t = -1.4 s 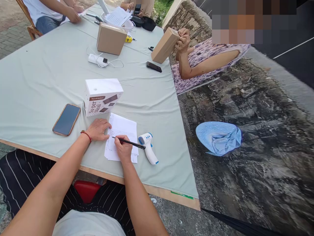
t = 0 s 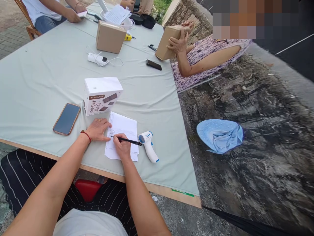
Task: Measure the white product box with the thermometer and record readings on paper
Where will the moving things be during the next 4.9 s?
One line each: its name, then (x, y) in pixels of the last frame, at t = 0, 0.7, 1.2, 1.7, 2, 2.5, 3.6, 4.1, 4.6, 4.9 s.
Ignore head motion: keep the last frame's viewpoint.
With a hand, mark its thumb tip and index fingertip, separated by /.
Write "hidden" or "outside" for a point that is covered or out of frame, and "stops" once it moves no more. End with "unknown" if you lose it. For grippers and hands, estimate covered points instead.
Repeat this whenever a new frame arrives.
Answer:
white Super Meal product box: (103, 96) (103, 96) (103, 96) (103, 96) (103, 96) (103, 96) (103, 96) (99, 93) (104, 94) (104, 87)
white and blue infrared thermometer: (149, 146) (149, 146) (149, 146) (149, 146) (149, 146) (149, 146) (149, 146) (145, 139) (143, 111) (147, 110)
left hand: (109, 139)/(110, 129) (109, 139)/(110, 129) (109, 139)/(110, 128) (109, 139)/(110, 128) (110, 139)/(110, 128) (109, 139)/(110, 128) (109, 137)/(109, 129) (96, 110)/(80, 97) (99, 110)/(90, 98) (101, 99)/(95, 95)
right hand: (115, 137)/(114, 138) (115, 137)/(114, 139) (116, 137)/(115, 138) (116, 137)/(115, 138) (116, 137)/(115, 139) (117, 137)/(116, 139) (124, 136)/(121, 130) (141, 144)/(150, 139) (134, 120)/(135, 117) (135, 119)/(132, 121)

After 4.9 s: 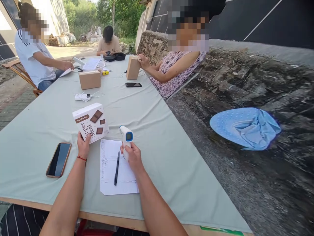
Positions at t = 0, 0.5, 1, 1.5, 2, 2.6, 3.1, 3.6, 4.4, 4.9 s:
white Super Meal product box: (91, 123) (101, 129) (104, 128) (106, 129) (106, 129) (96, 124) (84, 120) (91, 124) (94, 125) (94, 125)
white and blue infrared thermometer: (126, 139) (120, 140) (119, 138) (120, 140) (120, 140) (126, 140) (127, 139) (141, 152) (138, 161) (138, 161)
black pen: (117, 168) (117, 168) (117, 168) (117, 168) (117, 168) (117, 168) (117, 168) (117, 168) (119, 174) (129, 176)
left hand: (90, 134)/(86, 131) (95, 135)/(94, 132) (98, 136)/(96, 131) (100, 137)/(94, 130) (101, 138)/(95, 130) (93, 133)/(89, 131) (86, 131)/(78, 127) (89, 136)/(81, 130) (115, 169)/(117, 155) (115, 171)/(117, 154)
right hand: (124, 147)/(123, 148) (119, 148)/(117, 152) (117, 147)/(116, 149) (120, 147)/(116, 147) (119, 147)/(115, 146) (121, 147)/(120, 148) (122, 146)/(122, 146) (139, 157)/(146, 155) (121, 170)/(125, 164) (118, 172)/(119, 172)

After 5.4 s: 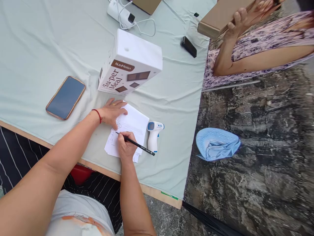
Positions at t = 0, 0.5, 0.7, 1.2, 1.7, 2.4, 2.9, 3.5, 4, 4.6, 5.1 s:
white Super Meal product box: (130, 63) (130, 63) (130, 63) (130, 63) (130, 63) (130, 63) (130, 63) (130, 63) (130, 63) (130, 63) (123, 65)
white and blue infrared thermometer: (154, 134) (154, 134) (154, 134) (154, 134) (154, 134) (154, 134) (154, 134) (154, 134) (154, 134) (154, 134) (150, 127)
black pen: (136, 144) (135, 143) (135, 143) (136, 143) (136, 143) (137, 143) (137, 143) (137, 144) (137, 143) (134, 136) (133, 130)
left hand: (118, 132)/(125, 116) (118, 132)/(125, 116) (118, 132)/(124, 116) (118, 132)/(125, 116) (118, 131)/(125, 116) (117, 131)/(125, 116) (117, 130)/(124, 116) (117, 130)/(124, 115) (117, 130)/(124, 116) (115, 130)/(124, 116) (104, 81)/(94, 77)
right hand: (121, 134)/(119, 136) (120, 135)/(119, 137) (120, 135)/(119, 137) (121, 134)/(119, 136) (121, 135)/(119, 137) (122, 135)/(121, 136) (121, 135)/(120, 136) (122, 135)/(120, 137) (122, 135)/(121, 137) (134, 129)/(132, 120) (143, 130)/(153, 128)

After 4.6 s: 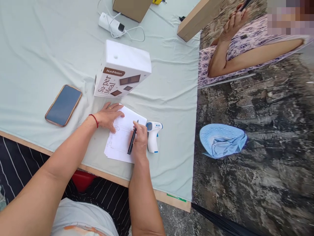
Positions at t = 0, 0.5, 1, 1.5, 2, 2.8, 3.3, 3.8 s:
white Super Meal product box: (122, 70) (114, 75) (115, 77) (125, 84) (126, 82) (127, 82) (124, 72) (114, 63)
white and blue infrared thermometer: (153, 135) (149, 129) (152, 109) (142, 113) (138, 110) (137, 110) (150, 111) (151, 111)
left hand: (115, 134)/(123, 120) (100, 89)/(90, 86) (108, 93)/(98, 77) (115, 88)/(109, 81) (118, 89)/(113, 83) (120, 95)/(112, 83) (118, 90)/(109, 76) (112, 83)/(100, 70)
right hand: (134, 132)/(131, 123) (143, 133)/(153, 130) (144, 116)/(139, 115) (133, 122)/(129, 120) (132, 117)/(125, 121) (131, 117)/(125, 120) (142, 118)/(136, 115) (144, 118)/(138, 115)

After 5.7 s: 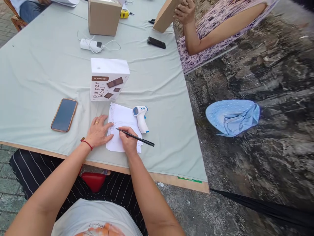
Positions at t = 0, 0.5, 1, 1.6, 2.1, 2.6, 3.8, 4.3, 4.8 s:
black pen: (136, 138) (129, 136) (128, 136) (130, 136) (129, 136) (129, 136) (131, 136) (131, 137) (124, 133)
right hand: (119, 131)/(118, 129) (116, 133)/(114, 133) (116, 133)/(114, 133) (117, 133)/(115, 133) (116, 133)/(114, 134) (116, 133)/(115, 134) (118, 133)/(116, 134) (118, 133)/(116, 134) (127, 125)/(121, 118)

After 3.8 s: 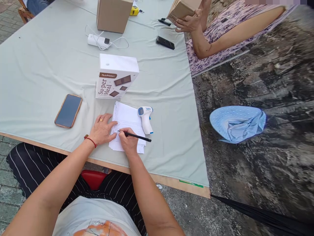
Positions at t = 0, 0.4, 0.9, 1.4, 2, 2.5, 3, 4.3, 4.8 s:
white Super Meal product box: (117, 77) (117, 77) (117, 77) (112, 79) (106, 82) (109, 88) (109, 89) (109, 87) (109, 86)
white and blue infrared thermometer: (146, 119) (146, 119) (146, 119) (144, 113) (158, 108) (121, 115) (115, 114) (115, 113) (134, 127)
black pen: (135, 136) (135, 136) (128, 132) (123, 130) stops
right hand: (122, 132)/(120, 132) (122, 132)/(120, 132) (131, 125)/(125, 117) (138, 121)/(145, 116) (154, 118)/(156, 113) (115, 120)/(113, 120) (110, 117)/(109, 116) (109, 118)/(108, 119) (129, 132)/(124, 132)

